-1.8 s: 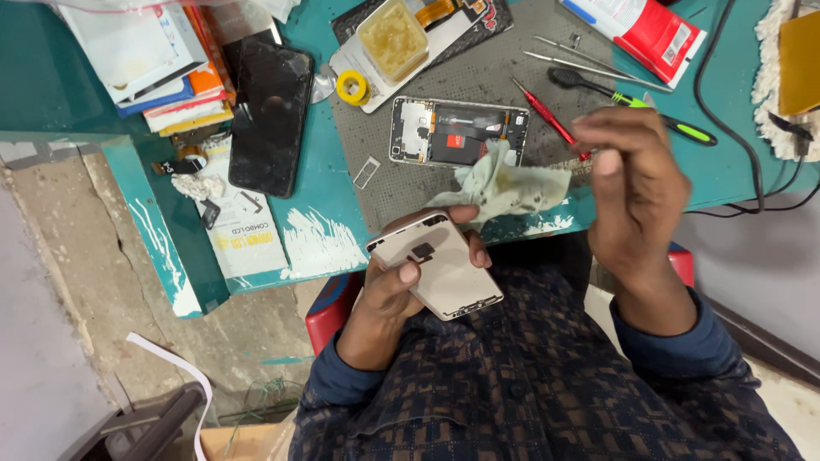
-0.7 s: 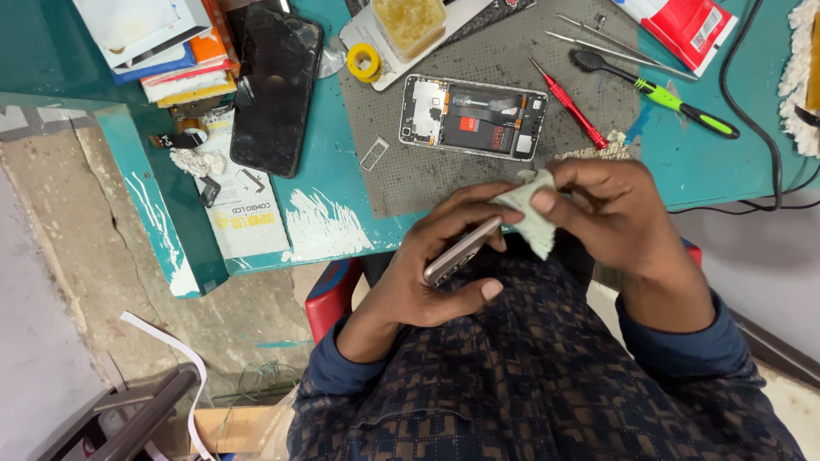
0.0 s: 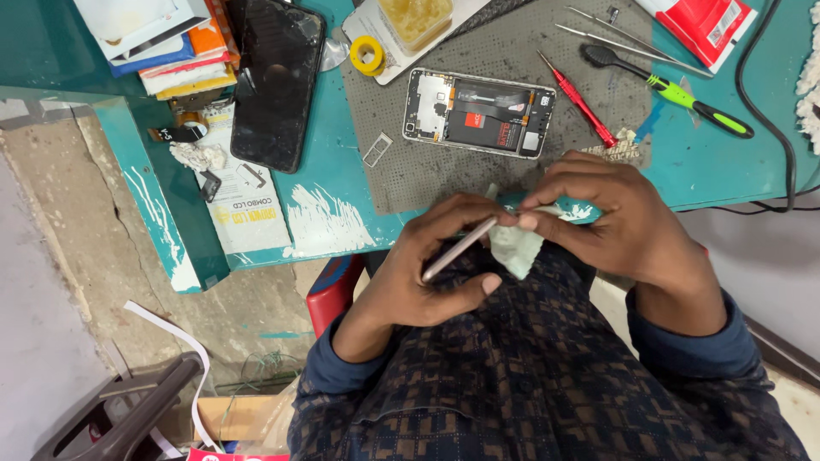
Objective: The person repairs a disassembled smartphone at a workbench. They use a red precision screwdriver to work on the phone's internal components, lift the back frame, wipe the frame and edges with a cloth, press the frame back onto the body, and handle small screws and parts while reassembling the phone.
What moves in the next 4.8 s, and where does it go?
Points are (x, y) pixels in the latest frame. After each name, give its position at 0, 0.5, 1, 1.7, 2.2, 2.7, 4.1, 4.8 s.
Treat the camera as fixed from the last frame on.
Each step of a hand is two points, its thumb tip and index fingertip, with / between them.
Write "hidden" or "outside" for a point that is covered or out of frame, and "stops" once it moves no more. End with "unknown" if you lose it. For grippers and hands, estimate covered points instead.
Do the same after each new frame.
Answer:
rose-gold phone back cover: (459, 250) (458, 241) (449, 229) (451, 251) (461, 253) (443, 253) (474, 245) (467, 229)
pale green cleaning cloth: (515, 243) (517, 232) (510, 195) (531, 222) (548, 193) (524, 218) (506, 213) (505, 209)
left hand: (493, 285)/(502, 224) (486, 253)/(495, 184) (487, 248)/(451, 163) (462, 276)/(495, 207) (484, 289)/(512, 225) (477, 295)/(497, 211) (475, 232)/(474, 214) (474, 231)/(467, 221)
right hand: (522, 228)/(527, 210) (533, 210)/(544, 207) (530, 215)/(554, 199) (552, 205)/(571, 203) (564, 184)/(577, 173) (530, 209)/(547, 197) (510, 222)/(494, 203) (507, 205)/(493, 194)

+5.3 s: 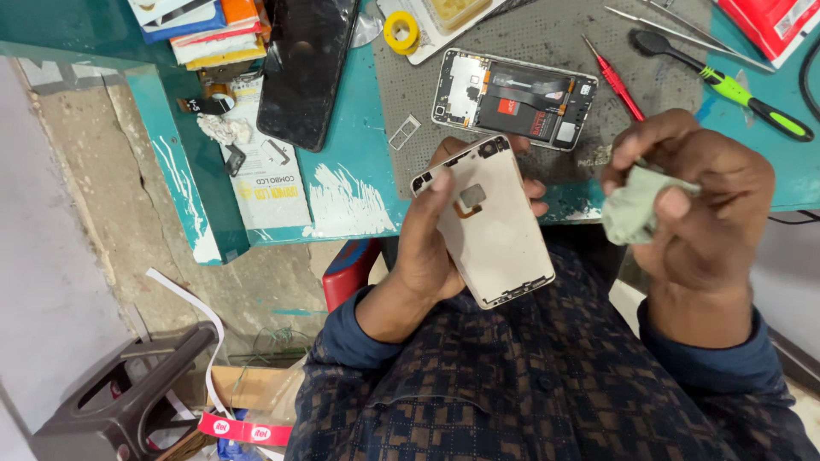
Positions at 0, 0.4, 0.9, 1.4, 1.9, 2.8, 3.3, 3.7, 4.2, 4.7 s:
rose-gold phone back cover: (488, 223) (490, 226) (492, 230) (487, 228) (488, 223) (479, 209) (486, 210) (489, 179) (488, 203) (495, 207)
pale green cleaning cloth: (637, 205) (583, 227) (529, 198) (528, 195) (537, 200) (622, 184) (542, 204) (475, 216) (555, 224) (668, 122)
left hand: (434, 176)/(499, 147) (393, 175)/(492, 160) (437, 258)/(507, 190) (423, 256)/(503, 187) (444, 286)/(505, 183) (356, 152)/(501, 137) (377, 162)/(485, 144) (409, 203)/(489, 168) (384, 170)/(489, 152) (384, 139)/(521, 141)
right hand: (664, 195)/(664, 202) (569, 223)/(588, 205) (533, 204)/(519, 186) (536, 201)/(516, 182) (535, 202)/(519, 190) (637, 173)/(614, 167) (547, 209)/(540, 184) (485, 228)/(469, 192) (566, 223)/(535, 202) (672, 138)/(660, 118)

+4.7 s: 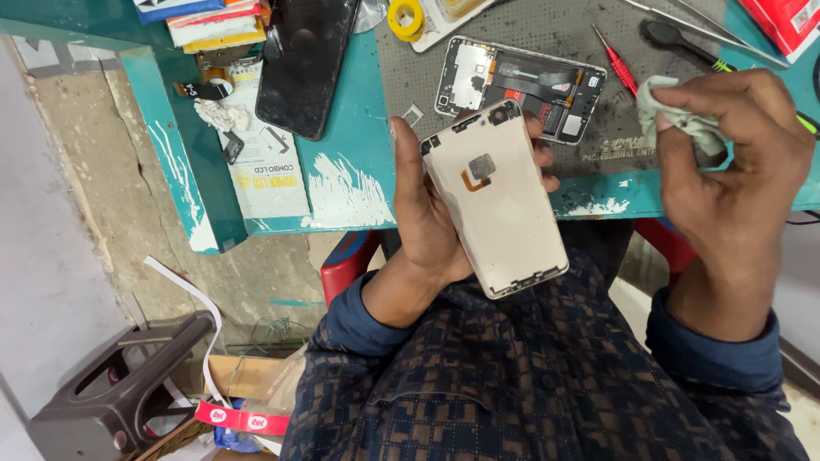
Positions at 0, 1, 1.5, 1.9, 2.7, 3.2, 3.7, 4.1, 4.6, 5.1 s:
rose-gold phone back cover: (497, 201) (466, 198) (422, 224) (435, 228) (436, 224) stops
pale green cleaning cloth: (676, 118) (672, 144) (545, 140) (454, 103) (460, 107) (576, 120) (459, 104) stops
left hand: (386, 129)/(526, 134) (353, 144)/(466, 123) (335, 175)/(417, 155) (355, 175)/(440, 159) (357, 171)/(441, 153) stops
right hand: (679, 134)/(668, 113) (668, 145)/(669, 116) (548, 145)/(530, 112) (477, 131)/(452, 93) (476, 142)/(461, 112) (548, 108)/(574, 115) (480, 136)/(458, 98) (472, 143)/(465, 115) (471, 139)/(457, 103) (471, 141)/(458, 106)

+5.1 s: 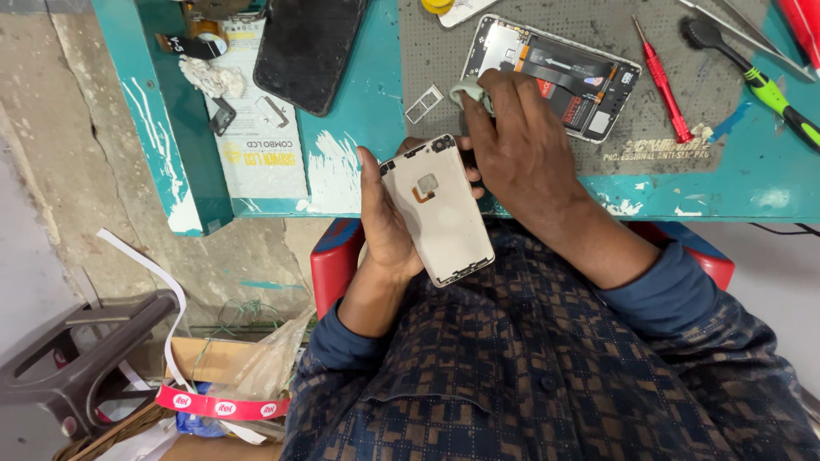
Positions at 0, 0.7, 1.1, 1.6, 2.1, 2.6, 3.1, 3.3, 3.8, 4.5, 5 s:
rose-gold phone back cover: (437, 211) (439, 209) (444, 208) (483, 210) (479, 205) (497, 213) (492, 214) (510, 223) (535, 225) (507, 200) (532, 154)
pale green cleaning cloth: (469, 93) (470, 89) (524, 152) (529, 178) (523, 173) (553, 195) (709, 107) stops
green and black brush: (758, 85) (758, 85) (758, 85) (758, 85) (758, 85) (758, 85) (758, 85) (742, 79) (714, 180) (784, 148) (655, 121)
left hand: (355, 153)/(447, 138) (355, 148)/(446, 135) (354, 162)/(437, 145) (437, 221)/(485, 171) (442, 238)/(479, 176) (467, 271)/(486, 181) (392, 108)/(530, 135) (409, 112)/(554, 132) (427, 106)/(587, 122) (387, 103)/(564, 89) (478, 98)/(536, 46)
right hand: (479, 129)/(470, 90) (480, 128)/(467, 86) (524, 163)/(508, 142) (515, 184)/(507, 171) (513, 183)/(508, 165) (544, 204)/(544, 183) (722, 106)/(740, 84) (714, 85)/(726, 69) (596, 170)/(618, 161) (601, 126)/(622, 113) (586, 105)/(624, 103)

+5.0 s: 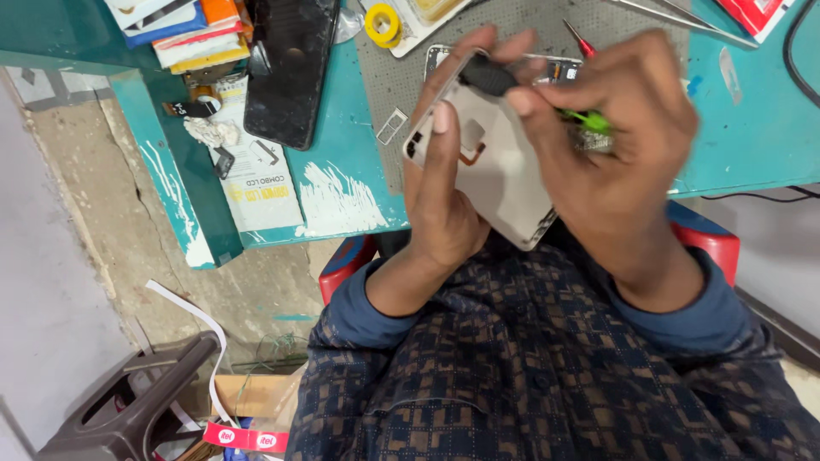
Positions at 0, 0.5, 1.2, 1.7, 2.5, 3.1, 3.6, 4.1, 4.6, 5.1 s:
rose-gold phone back cover: (487, 156) (440, 123) (417, 139) (437, 164) (449, 100) (420, 105) (438, 132) (503, 211) (606, 86) (507, 92)
green and black brush: (564, 110) (579, 138) (564, 105) (546, 153) (499, 171) (594, 164) (692, 70) (691, 84) stops
left hand: (422, 114)/(477, 61) (339, 117)/(389, 48) (378, 223)/(335, 109) (409, 273)/(358, 158) (314, 139)/(444, 37) (283, 99)/(385, 26) (302, 100)/(403, 28) (368, 168)/(498, 116) (408, 166)/(385, 154) (425, 174)/(399, 147)
right hand: (531, 106)/(562, 98) (537, 127)/(570, 131) (546, 111)/(557, 111) (509, 141)/(530, 142) (465, 169)/(485, 163) (551, 152)/(569, 155) (676, 75)/(690, 70) (593, 204)/(488, 215) (597, 167)/(628, 84) (526, 139)/(535, 74)

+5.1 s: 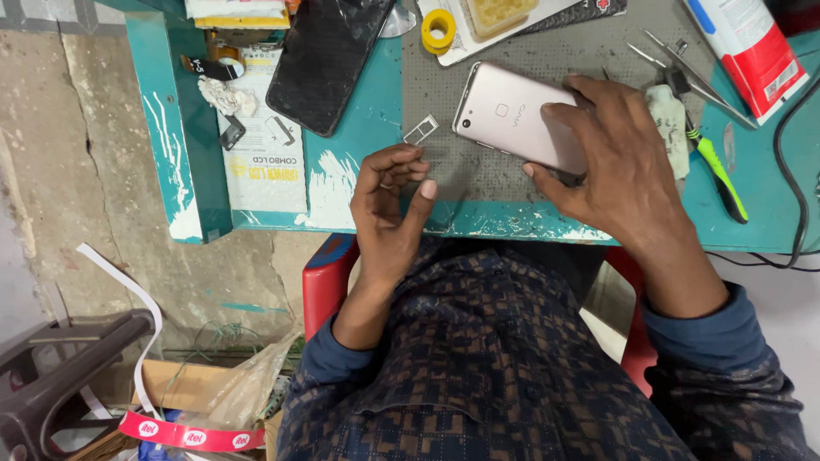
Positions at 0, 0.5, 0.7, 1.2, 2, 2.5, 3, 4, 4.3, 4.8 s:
rose-gold phone back cover: (525, 120) (513, 119) (511, 113) (508, 135) (537, 151) (528, 160) (528, 149) stops
opened smartphone body: (519, 136) (505, 134) (503, 129) (500, 137) (537, 142) (529, 154) (529, 142) stops
left hand: (433, 183)/(413, 152) (438, 174)/(419, 140) (452, 165)/(412, 115) (484, 139)/(469, 89) (503, 162)/(514, 123) (484, 169)/(501, 143) (496, 159)/(502, 128) (515, 158)/(511, 136) (518, 161)/(509, 136) (486, 159)/(474, 120)
right hand: (534, 168)/(556, 109) (529, 160)/(550, 111) (521, 157)/(553, 119) (493, 188)/(555, 155) (565, 157)/(592, 126) (564, 161)/(579, 140) (561, 152)/(581, 131) (537, 154)/(549, 134) (527, 155)/(542, 130) (569, 145)/(593, 123)

